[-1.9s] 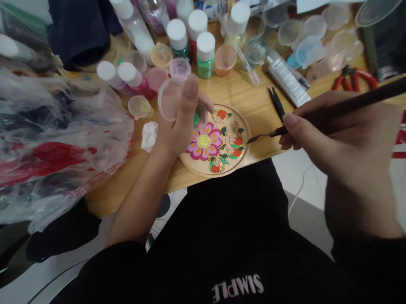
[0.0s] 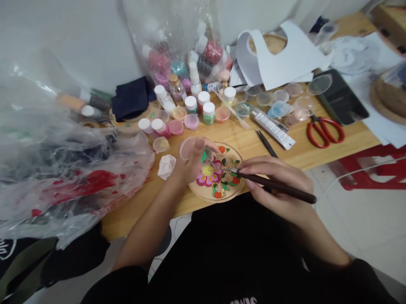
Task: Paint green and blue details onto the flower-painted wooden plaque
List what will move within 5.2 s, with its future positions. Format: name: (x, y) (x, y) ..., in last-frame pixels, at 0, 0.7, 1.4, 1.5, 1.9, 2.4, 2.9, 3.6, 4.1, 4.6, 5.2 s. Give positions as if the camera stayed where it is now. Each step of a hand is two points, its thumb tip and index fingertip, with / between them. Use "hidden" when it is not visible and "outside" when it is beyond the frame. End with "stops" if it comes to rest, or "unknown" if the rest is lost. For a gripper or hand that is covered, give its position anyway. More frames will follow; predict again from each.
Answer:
palette knife with dark wooden handle: (261, 181) (278, 185) (289, 175) (289, 175) (287, 177) (290, 179) (289, 178) (297, 174) (289, 176) stops
left hand: (203, 137)/(218, 160) (198, 138)/(216, 159) (202, 138)/(212, 159) (201, 138)/(213, 158) (198, 138)/(215, 156) (197, 143)/(216, 157) (201, 138)/(216, 157) (204, 139)/(215, 158) (206, 137)/(214, 158) (203, 137)/(216, 157) (202, 140)/(216, 160)
right hand: (244, 181)/(240, 176) (257, 183)/(256, 179) (275, 170)/(277, 170) (276, 171)/(278, 171) (274, 172)/(275, 173) (274, 173)/(276, 175) (274, 172)/(276, 175) (287, 168)/(287, 170) (275, 169)/(277, 173) stops

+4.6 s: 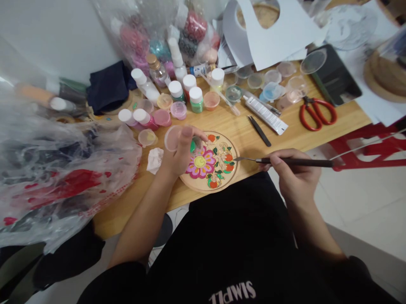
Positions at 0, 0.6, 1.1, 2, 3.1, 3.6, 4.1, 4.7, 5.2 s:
palette knife with dark wooden handle: (282, 161) (280, 161) (288, 158) (228, 114) (226, 113) (225, 118) (225, 118) (231, 115) (252, 123)
small clear flip-lid cup of green paint: (194, 144) (195, 144) (193, 143) (186, 138) (188, 142) (187, 139) stops
left hand: (187, 125)/(206, 147) (185, 128)/(206, 150) (183, 126)/(204, 147) (173, 118)/(199, 139) (174, 126)/(199, 138) (172, 121)/(200, 140) (171, 120)/(199, 142) (171, 120)/(199, 142) (176, 121)/(201, 142)
right hand: (267, 155)/(269, 159) (267, 155)/(269, 159) (275, 152)/(276, 156) (217, 113)/(215, 114) (234, 103)/(227, 110) (230, 107)/(228, 118) (232, 102)/(230, 115) (241, 97)/(237, 113) (257, 110)/(257, 117)

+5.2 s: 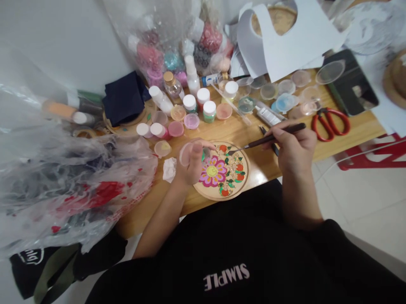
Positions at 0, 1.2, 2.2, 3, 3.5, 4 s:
left hand: (197, 144)/(215, 155) (201, 145)/(215, 157) (203, 145)/(215, 158) (206, 144)/(216, 159) stops
right hand: (271, 127)/(270, 134) (268, 140)/(264, 147) stops

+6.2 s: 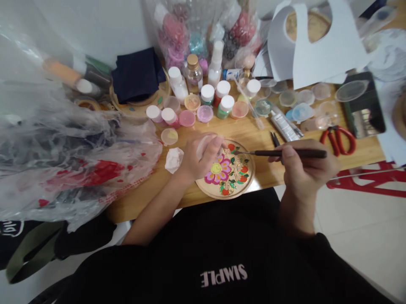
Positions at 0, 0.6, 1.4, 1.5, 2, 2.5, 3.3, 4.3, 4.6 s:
right hand: (280, 147)/(278, 150) (281, 147)/(277, 152) (281, 146)/(278, 151) (281, 147)/(278, 151) (281, 146)/(277, 151) (281, 146)/(277, 151) (288, 145)/(284, 149) (290, 142)/(287, 147) (290, 141)/(287, 147)

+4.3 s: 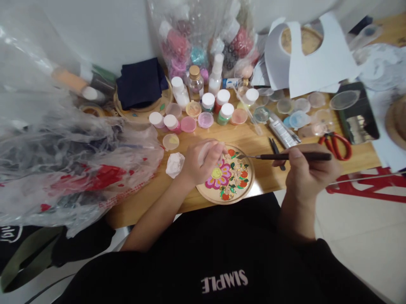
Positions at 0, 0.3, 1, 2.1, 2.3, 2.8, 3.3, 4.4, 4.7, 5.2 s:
palette knife with dark wooden handle: (282, 156) (282, 155) (280, 155) (286, 153) (294, 148) (284, 148) (290, 164) (275, 170) (269, 166) (268, 167)
small clear flip-lid cup of green paint: (218, 155) (218, 155) (218, 155) (217, 155) (217, 155) (209, 147) stops
left hand: (225, 143)/(224, 162) (224, 142)/(226, 160) (225, 143)/(224, 161) (222, 143)/(224, 160) (221, 141)/(226, 158) (206, 126)/(217, 143) (204, 120)/(211, 144) (214, 125)/(217, 149) (209, 122)/(217, 148) (210, 122)/(216, 148)
right hand: (287, 148)/(285, 153) (288, 147)/(285, 153) (286, 147)/(283, 153) (298, 147)/(292, 151) (318, 136)/(300, 146) (313, 133)/(289, 144) (303, 162)/(291, 163) (268, 165)/(269, 167) (261, 161)/(264, 164) (261, 163)/(263, 165)

